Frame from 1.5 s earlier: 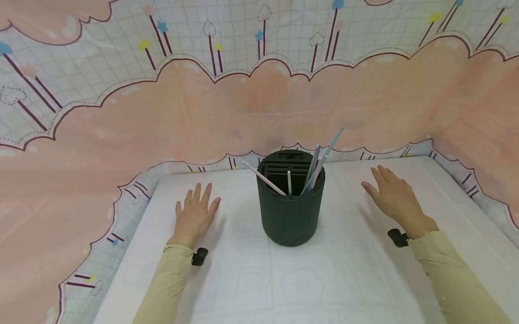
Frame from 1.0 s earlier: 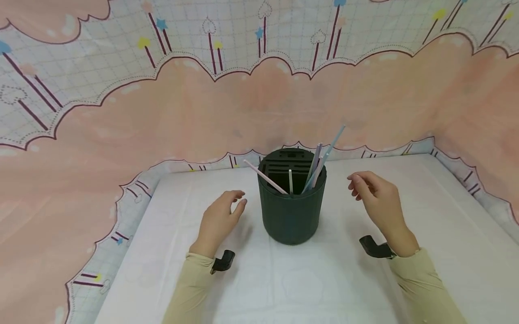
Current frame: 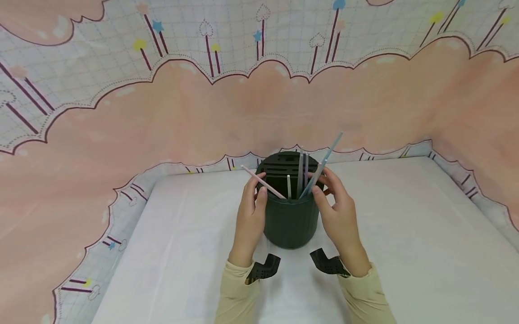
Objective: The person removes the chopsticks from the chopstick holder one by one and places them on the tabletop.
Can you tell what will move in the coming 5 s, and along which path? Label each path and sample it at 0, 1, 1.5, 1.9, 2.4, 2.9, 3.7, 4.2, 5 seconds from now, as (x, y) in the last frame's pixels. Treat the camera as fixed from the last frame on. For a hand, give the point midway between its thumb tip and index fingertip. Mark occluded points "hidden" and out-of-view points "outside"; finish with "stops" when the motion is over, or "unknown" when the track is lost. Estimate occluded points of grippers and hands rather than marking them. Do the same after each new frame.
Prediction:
pink chopstick: (315, 179) (320, 182) (336, 179) (362, 179) (401, 181) (382, 187) (356, 216) (354, 226) (354, 235)
right hand: (311, 177) (309, 186) (320, 180) (355, 176) (404, 174) (387, 176) (357, 200) (351, 208) (345, 177)

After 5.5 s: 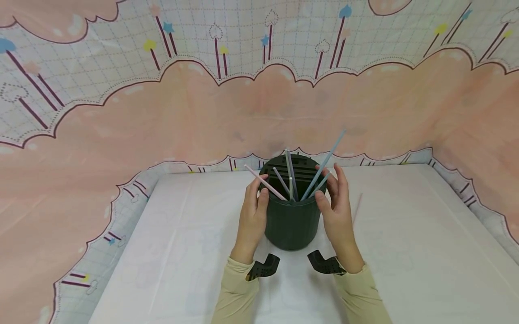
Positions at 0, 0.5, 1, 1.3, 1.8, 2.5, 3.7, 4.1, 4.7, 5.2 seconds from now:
blue chopstick: (324, 165) (326, 173) (327, 185) (335, 183) (389, 182) (407, 193) (353, 219) (346, 226) (345, 237) (345, 237)
right hand: (320, 177) (307, 189) (315, 185) (333, 180) (398, 176) (416, 178) (351, 203) (345, 207) (351, 197) (334, 182)

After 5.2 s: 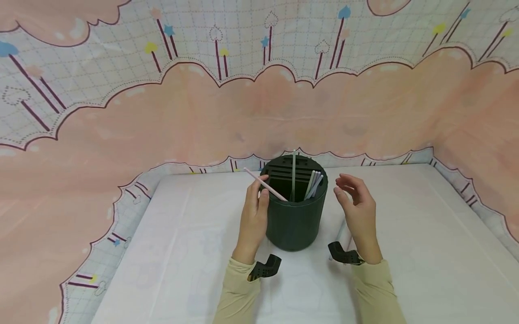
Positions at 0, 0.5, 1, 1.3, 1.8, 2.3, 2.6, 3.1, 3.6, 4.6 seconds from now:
purple chopstick: hidden hidden (312, 185) (313, 185) (327, 187) (372, 188) (401, 186) (414, 190) (376, 203) (344, 216)
right hand: (333, 182) (315, 185) (303, 194) (306, 193) (318, 188) (377, 182) (415, 179) (431, 181) (390, 186) (354, 201)

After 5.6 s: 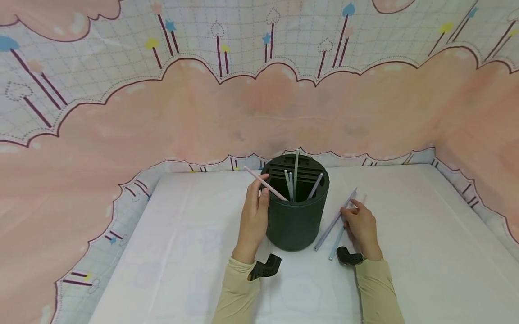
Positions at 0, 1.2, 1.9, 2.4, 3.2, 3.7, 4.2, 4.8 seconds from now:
purple chopstick: (315, 186) (315, 186) (306, 185) (322, 183) (374, 186) (408, 185) (405, 191) (383, 209)
right hand: (342, 204) (341, 180) (298, 196) (308, 193) (366, 181) (408, 181) (412, 181) (382, 194)

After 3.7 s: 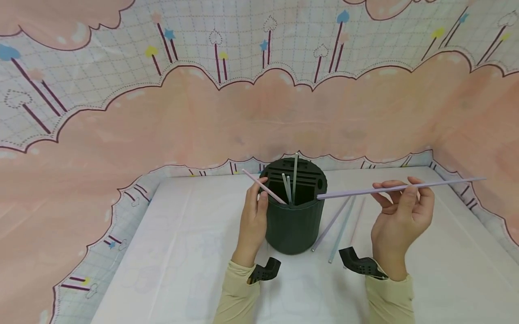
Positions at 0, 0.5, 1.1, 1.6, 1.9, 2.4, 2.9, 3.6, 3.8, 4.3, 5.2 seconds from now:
purple chopstick: (401, 187) (399, 193) (379, 211) (371, 224) (369, 228) stops
pale green chopstick: (294, 177) (294, 177) (294, 177) (294, 177) (294, 177) (294, 177) (294, 177) (294, 177) (301, 181) (299, 195) (349, 191)
right hand: (403, 183) (408, 183) (380, 196) (370, 207) (368, 213) (370, 204) (346, 185) (304, 190) (297, 188) (288, 199) (340, 185)

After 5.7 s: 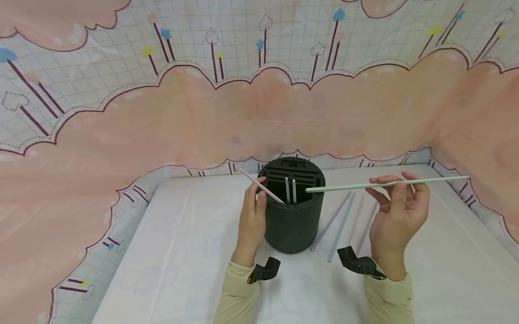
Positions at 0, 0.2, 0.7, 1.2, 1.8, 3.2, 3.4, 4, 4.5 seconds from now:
pale green chopstick: (388, 184) (400, 186) (380, 207) (371, 230) (363, 231) (359, 225) stops
pale green chopstick: (294, 191) (294, 191) (294, 191) (294, 191) (294, 191) (294, 191) (294, 191) (288, 192) (309, 189)
right hand: (395, 179) (415, 180) (389, 186) (378, 199) (362, 209) (324, 187) (306, 192) (284, 201) (299, 196)

